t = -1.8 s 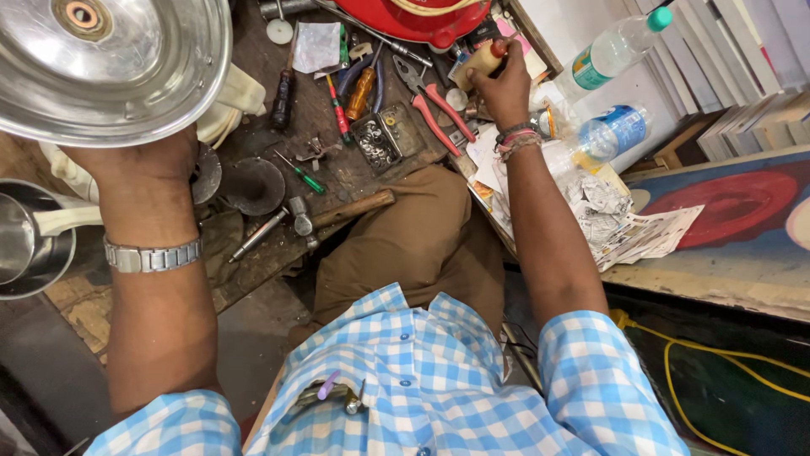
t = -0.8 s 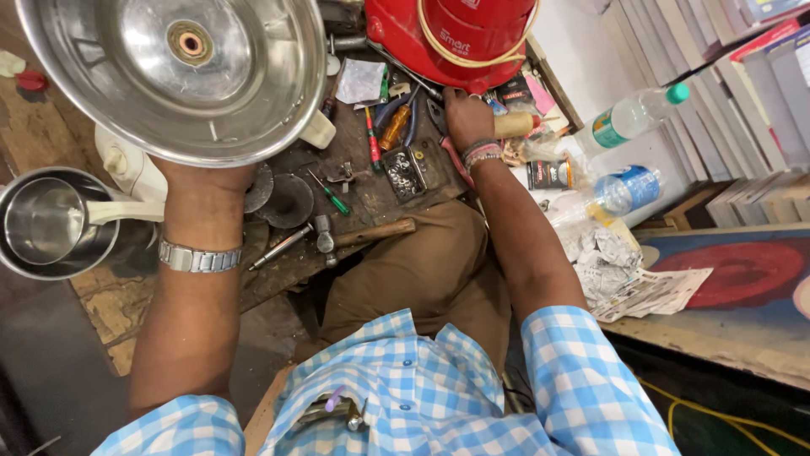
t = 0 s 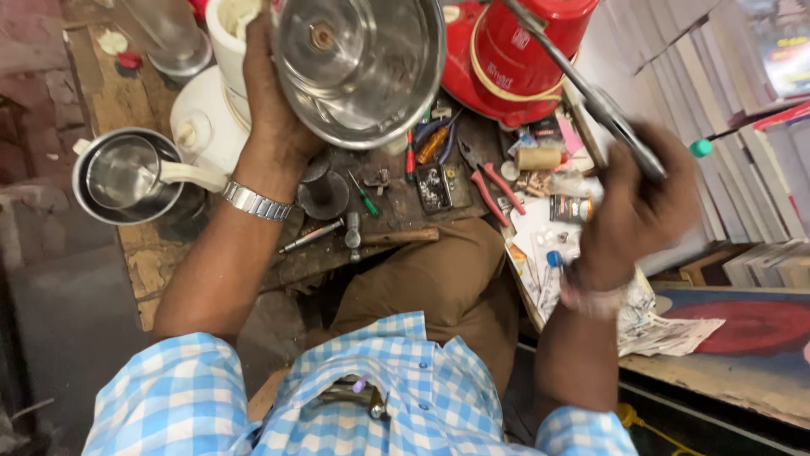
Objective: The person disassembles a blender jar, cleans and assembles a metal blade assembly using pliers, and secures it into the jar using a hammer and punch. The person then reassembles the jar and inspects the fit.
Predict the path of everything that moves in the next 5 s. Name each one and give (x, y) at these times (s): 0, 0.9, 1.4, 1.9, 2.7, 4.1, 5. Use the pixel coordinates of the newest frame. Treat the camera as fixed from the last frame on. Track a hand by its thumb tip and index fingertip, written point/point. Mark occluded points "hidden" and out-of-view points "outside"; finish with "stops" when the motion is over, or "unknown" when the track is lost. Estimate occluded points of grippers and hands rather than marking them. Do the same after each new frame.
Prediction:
steel blender jar with cream base and handle: (354, 63) (390, 70) (399, 95) (460, 174) (490, 214) (490, 213) (473, 228)
metal T-handle reamer: (597, 104) hidden hidden (628, 279) (645, 275) (629, 233) (565, 231)
left hand: (256, 12)/(323, 6) (296, 5)/(348, 9) (317, 29)/(364, 27) (395, 159)/(402, 111) (410, 177)/(426, 142) (401, 211)/(422, 189) (421, 266)/(419, 201)
right hand: (619, 148)/(637, 139) (462, 186)/(465, 173) (478, 196)/(470, 160) (544, 210)/(539, 193) (551, 228)/(545, 219) (545, 220)/(538, 211) (518, 226)/(515, 213)

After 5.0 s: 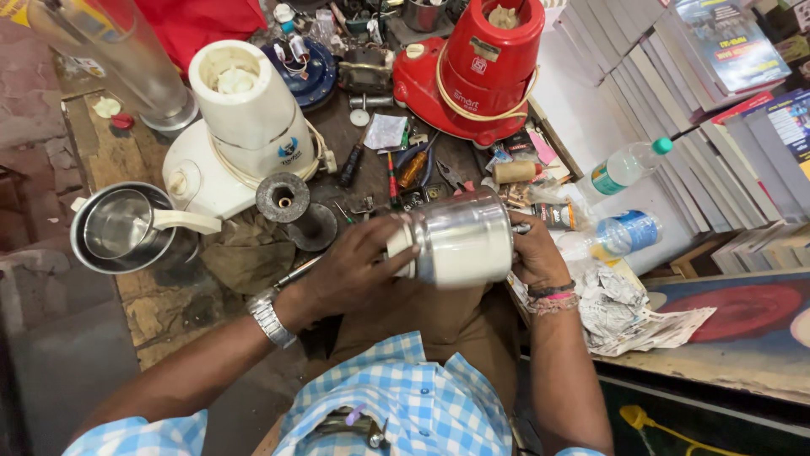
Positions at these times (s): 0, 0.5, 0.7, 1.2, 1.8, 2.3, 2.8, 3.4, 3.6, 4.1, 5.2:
steel blender jar with cream base and handle: (453, 241) (456, 240) (462, 241) (461, 227) (455, 240) (459, 235) (460, 240) (453, 239) (461, 232) (463, 238) (427, 230)
metal T-handle reamer: (518, 228) (519, 228) (527, 229) (528, 225) (526, 226) (529, 222) (530, 225) (523, 226) (525, 223) (527, 221) (430, 228)
left hand: (405, 282)/(397, 221) (404, 285)/(398, 218) (396, 258)/(396, 221) (389, 267)/(390, 203) (398, 258)/(396, 218) (407, 266)/(398, 211) (404, 263)/(396, 208) (401, 248)/(405, 228) (414, 278)/(402, 219) (409, 284)/(411, 241) (369, 178)/(413, 181)
right hand: (497, 235)/(493, 223) (495, 238)/(489, 221) (502, 240)/(496, 222) (499, 228)/(494, 214) (499, 238)/(494, 222) (497, 234)/(492, 216) (497, 237)/(494, 223) (489, 236)/(487, 221) (494, 234)/(488, 219) (492, 230)/(484, 222) (437, 253)/(435, 231)

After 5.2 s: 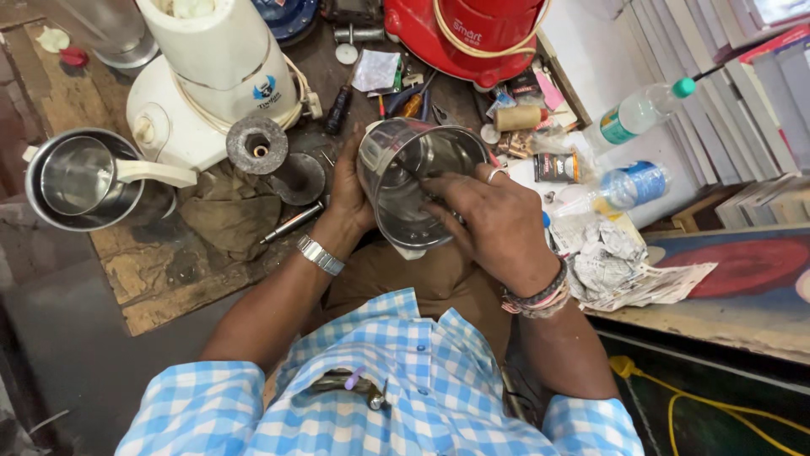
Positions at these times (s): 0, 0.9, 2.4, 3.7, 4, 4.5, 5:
steel blender jar with cream base and handle: (420, 184) (361, 233) (239, 214) stops
metal T-handle reamer: (421, 184) hidden (357, 81) stops
red-handled pliers: (461, 131) (461, 131) (461, 131) (462, 125) (446, 161) (406, 173) (411, 163)
metal blade assembly: hidden hidden hidden (375, 134) (377, 126) (358, 111) (367, 122)
left hand: (354, 123)/(405, 127) (361, 239)/(323, 179) (338, 221)/(327, 200) (356, 110)/(366, 119) (366, 106)/(374, 116) (356, 101)/(362, 108) (369, 111)/(368, 112)
right hand: (430, 210)/(429, 185) (403, 127)/(398, 119) (380, 152)/(380, 144) (473, 148)/(478, 144) (447, 186)/(442, 176) (427, 205)/(413, 187) (420, 196)/(423, 189)

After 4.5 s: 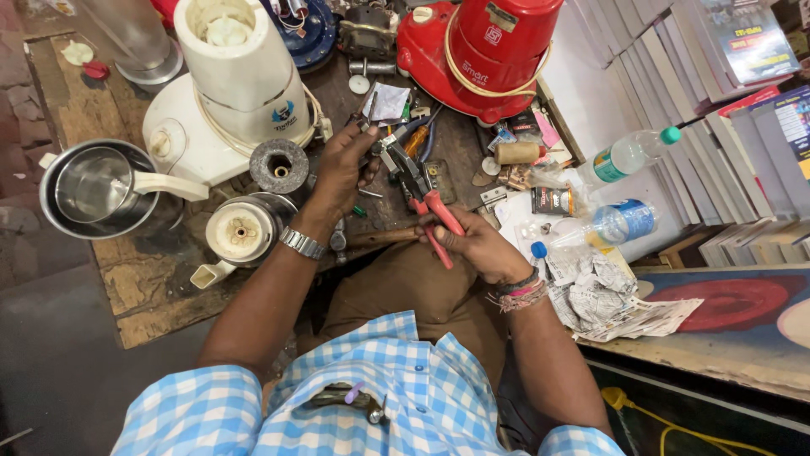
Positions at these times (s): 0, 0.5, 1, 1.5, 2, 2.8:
red-handled pliers: (425, 200) (426, 190) (423, 181) (426, 188) (444, 185) (421, 194)
metal blade assembly: (375, 139) (382, 149) (386, 147) (395, 152) (397, 150) (392, 134)
left hand: (373, 130)/(378, 136) (385, 140)/(383, 140) (397, 149)/(384, 148) (406, 152)/(388, 158) (399, 144)/(396, 148) (375, 136)/(367, 136)
right hand: (436, 231)/(422, 213) (427, 222)/(429, 215) (426, 218)/(423, 202) (426, 212)/(427, 197) (453, 213)/(457, 197) (420, 215)/(410, 212)

